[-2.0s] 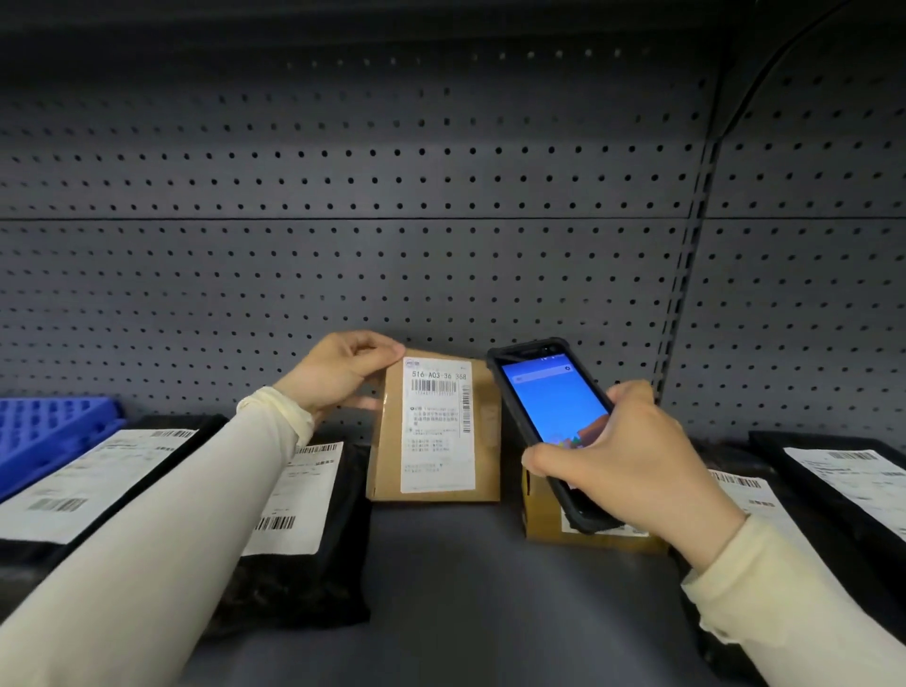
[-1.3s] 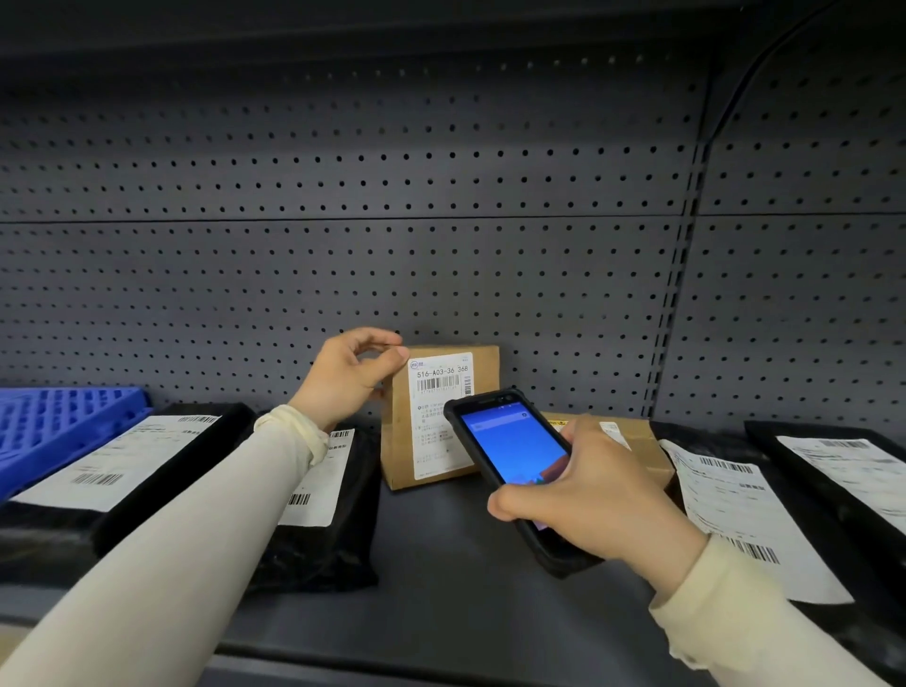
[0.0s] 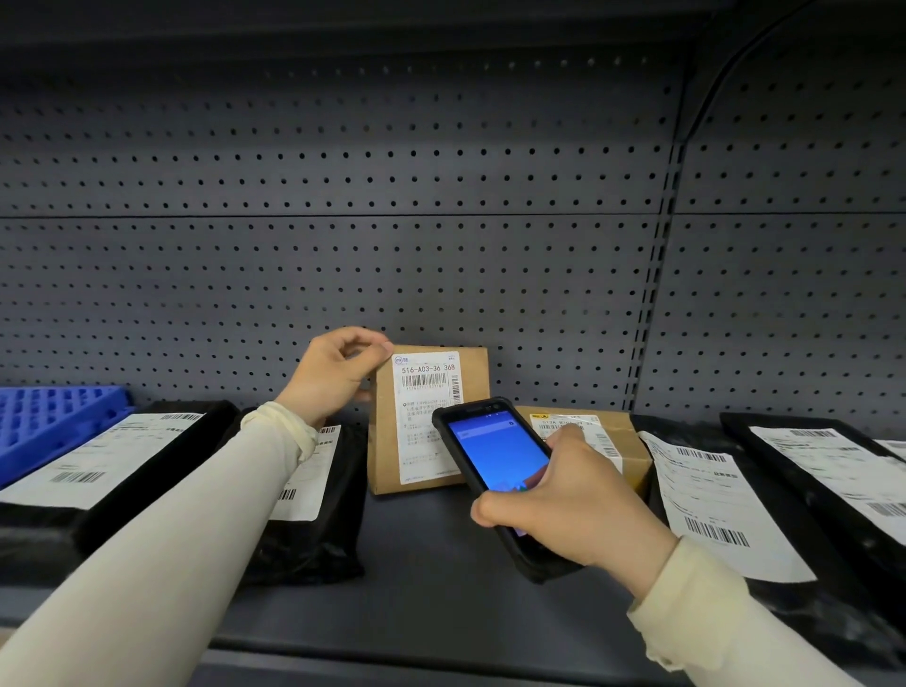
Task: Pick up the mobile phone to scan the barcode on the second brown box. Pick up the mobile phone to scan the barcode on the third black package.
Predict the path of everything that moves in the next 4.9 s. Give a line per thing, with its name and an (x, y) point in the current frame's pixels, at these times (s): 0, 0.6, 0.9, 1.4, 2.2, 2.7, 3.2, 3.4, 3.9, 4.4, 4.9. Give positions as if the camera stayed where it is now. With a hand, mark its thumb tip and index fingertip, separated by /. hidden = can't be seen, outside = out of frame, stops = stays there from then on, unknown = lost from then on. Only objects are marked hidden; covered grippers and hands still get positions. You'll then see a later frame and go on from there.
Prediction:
mobile phone in black rugged case: (508, 473) (505, 438) (511, 415) (516, 392) (509, 387) (420, 395) (388, 395) (383, 392) (383, 398) (374, 409) (367, 419)
small brown cardboard box with white label: (429, 418) (417, 432) (421, 444) (424, 451) (393, 476) stops
black plastic mailer package with white label: (302, 496) (302, 496) (302, 496) (302, 496) (302, 496) (302, 496) (302, 496) (302, 496) (302, 496) (290, 503) (277, 496)
left hand: (390, 344)/(394, 345) (386, 358)/(394, 372) (396, 379)/(401, 400) (405, 395)/(404, 411) (406, 399)/(408, 396) (261, 395)/(262, 403) (241, 398)/(230, 411) (241, 400)/(225, 413) (243, 409)/(233, 413) (255, 390)/(257, 402) (224, 383)/(237, 389)
right hand: (472, 502)/(528, 460) (470, 463)/(528, 430) (473, 437)/(532, 411) (480, 410)/(541, 385) (473, 406)/(532, 377) (382, 417)/(443, 391) (351, 418)/(410, 385) (348, 416)/(406, 380) (349, 420)/(405, 385) (338, 436)/(396, 400) (335, 444)/(397, 404)

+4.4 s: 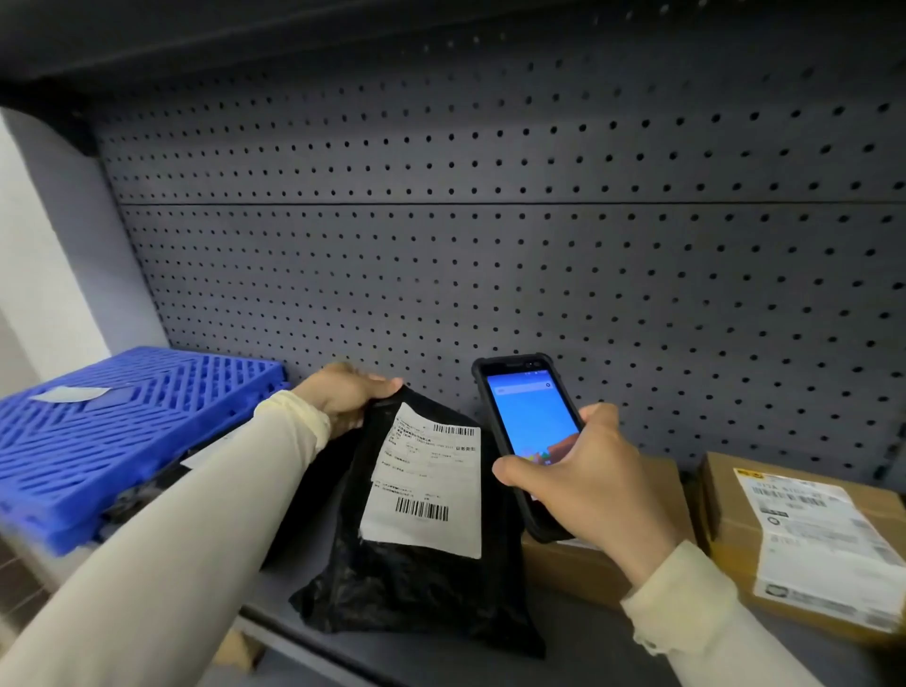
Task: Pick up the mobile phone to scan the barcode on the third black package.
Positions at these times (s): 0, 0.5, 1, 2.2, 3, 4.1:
mobile phone in black rugged case: (538, 436) (540, 455) (483, 444) (434, 455) (426, 471) (448, 425)
black plastic mailer package with white label: (423, 510) (416, 505) (390, 451) (357, 415) (345, 421) (352, 424)
left hand: (400, 388)/(399, 399) (374, 378)/(385, 386) (341, 321)/(362, 334) (320, 281)/(319, 292) (316, 284)/(313, 292) (342, 297)/(353, 308)
right hand: (497, 464)/(563, 428) (501, 479)/(575, 440) (441, 473)/(519, 431) (379, 477)/(465, 450) (372, 499)/(457, 465) (395, 451)/(485, 421)

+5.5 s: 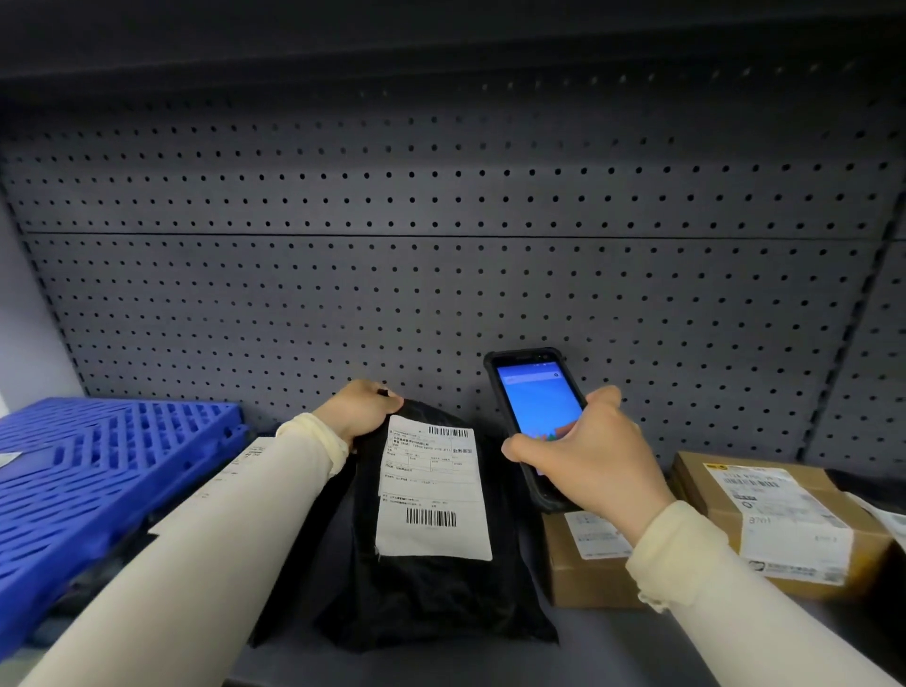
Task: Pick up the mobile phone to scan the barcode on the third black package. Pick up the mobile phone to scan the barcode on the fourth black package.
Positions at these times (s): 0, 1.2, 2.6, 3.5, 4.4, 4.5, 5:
mobile phone in black rugged case: (544, 419) (502, 425) (458, 425) (417, 436) (385, 428) (381, 427) (364, 440)
black plastic mailer package with white label: (432, 517) (437, 548) stops
black plastic mailer package with white label: (290, 545) (290, 545) (290, 545) (290, 545) (279, 528) (286, 527) (303, 511)
left hand: (400, 399)/(403, 414) (360, 415)/(358, 387) (236, 432)/(257, 434) (260, 425)/(260, 441) (276, 424)/(265, 440) (284, 417)/(275, 438) (276, 406)/(265, 418)
right hand: (506, 441)/(575, 410) (467, 446)/(526, 419) (429, 444)/(484, 416) (388, 462)/(443, 429) (352, 448)/(414, 418) (348, 449)/(408, 422) (329, 464)/(391, 439)

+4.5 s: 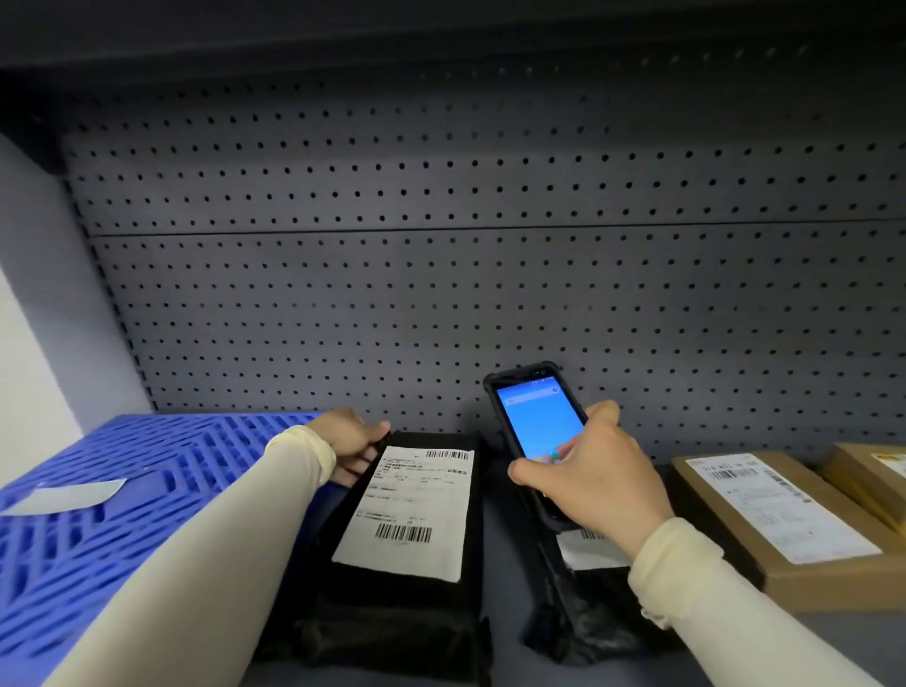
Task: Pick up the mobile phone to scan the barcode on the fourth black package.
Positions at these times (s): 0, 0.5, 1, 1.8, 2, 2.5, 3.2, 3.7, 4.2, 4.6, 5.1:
mobile phone in black rugged case: (545, 438) (536, 453) (533, 447) (533, 476) (544, 484) (553, 485) (544, 495) (540, 490) (547, 458) (559, 430) (570, 411)
black plastic mailer package with white label: (403, 544) (424, 526) (404, 478) (417, 454) (424, 453) (419, 455) (420, 461) (416, 464) (401, 461) (431, 449) (414, 493)
left hand: (389, 428)/(383, 450) (380, 416)/(375, 429) (350, 347)/(351, 362) (324, 297)/(331, 302) (334, 287)/(355, 290) (329, 301)/(338, 297) (318, 304)/(325, 303) (316, 299)/(332, 300) (332, 284)/(334, 297) (352, 303)/(362, 311) (393, 368)/(402, 384)
right hand: (514, 463)/(573, 431) (502, 481)/(564, 450) (496, 479)/(564, 437) (499, 522)/(574, 456) (509, 530)/(582, 462) (512, 521)/(576, 477) (503, 528)/(569, 487) (499, 528)/(568, 483) (504, 483)/(569, 448) (521, 452)/(580, 427) (536, 429)/(596, 407)

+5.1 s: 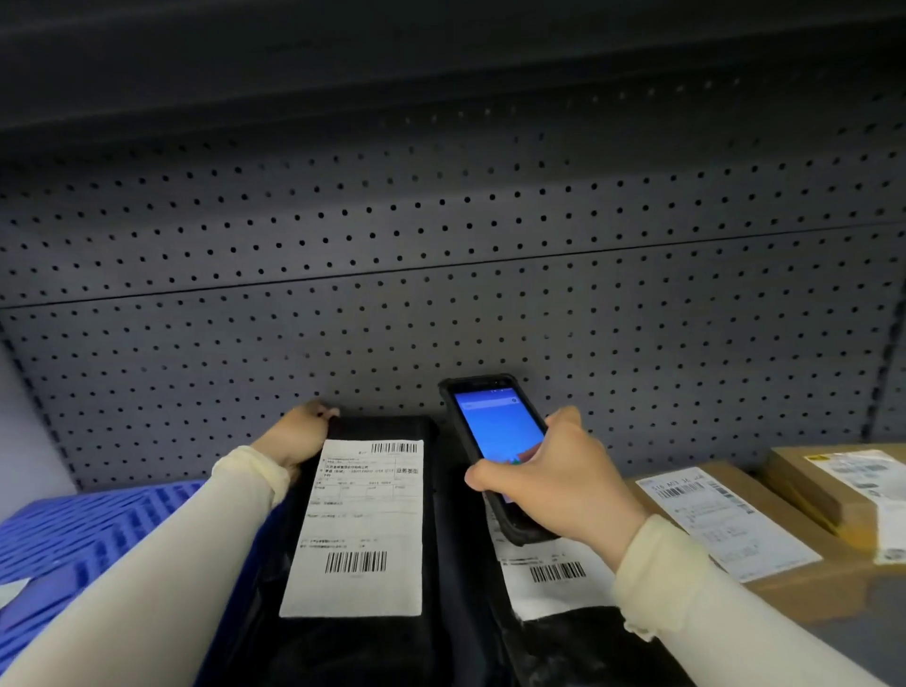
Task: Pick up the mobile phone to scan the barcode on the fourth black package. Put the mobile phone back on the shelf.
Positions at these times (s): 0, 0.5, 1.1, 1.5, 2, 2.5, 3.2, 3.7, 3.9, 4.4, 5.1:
mobile phone in black rugged case: (505, 446) (498, 447) (511, 457) (580, 466) (769, 486) (904, 515) outside outside outside outside outside
black plastic mailer package with white label: (358, 550) (376, 566) (380, 578) (380, 578) (380, 578) (380, 578) hidden hidden hidden hidden hidden
left hand: (337, 415)/(347, 431) (345, 454)/(338, 464) (334, 449)/(336, 448) (463, 409)/(447, 354) (622, 475)/(579, 402) (724, 489)/(672, 414) outside outside outside outside outside
right hand: (471, 469)/(531, 438) (464, 474)/(520, 446) (477, 483)/(537, 452) (544, 493)/(607, 455) (732, 521)/(802, 480) (863, 547)/outside outside outside outside outside outside

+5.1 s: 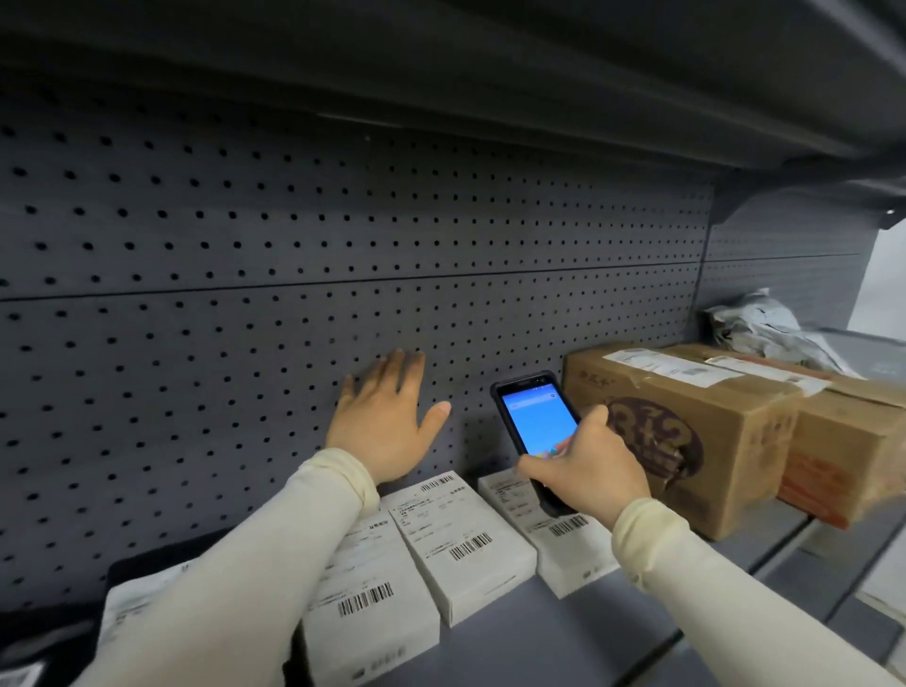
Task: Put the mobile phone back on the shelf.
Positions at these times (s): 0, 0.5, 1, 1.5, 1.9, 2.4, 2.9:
mobile phone in black rugged case: (545, 436) (603, 442) (570, 443) (557, 447) (597, 454) (582, 481) (574, 483)
left hand: (444, 398)/(418, 347) (511, 398)/(474, 353) (485, 397)/(448, 354) (504, 399)/(452, 353) (478, 404)/(443, 353) (464, 398)/(432, 352) (454, 392)/(428, 362)
right hand: (520, 459)/(570, 432) (584, 460)/(623, 432) (552, 462)/(587, 436) (539, 468)/(573, 443) (581, 476)/(614, 439) (560, 496)/(595, 460) (561, 492)/(583, 476)

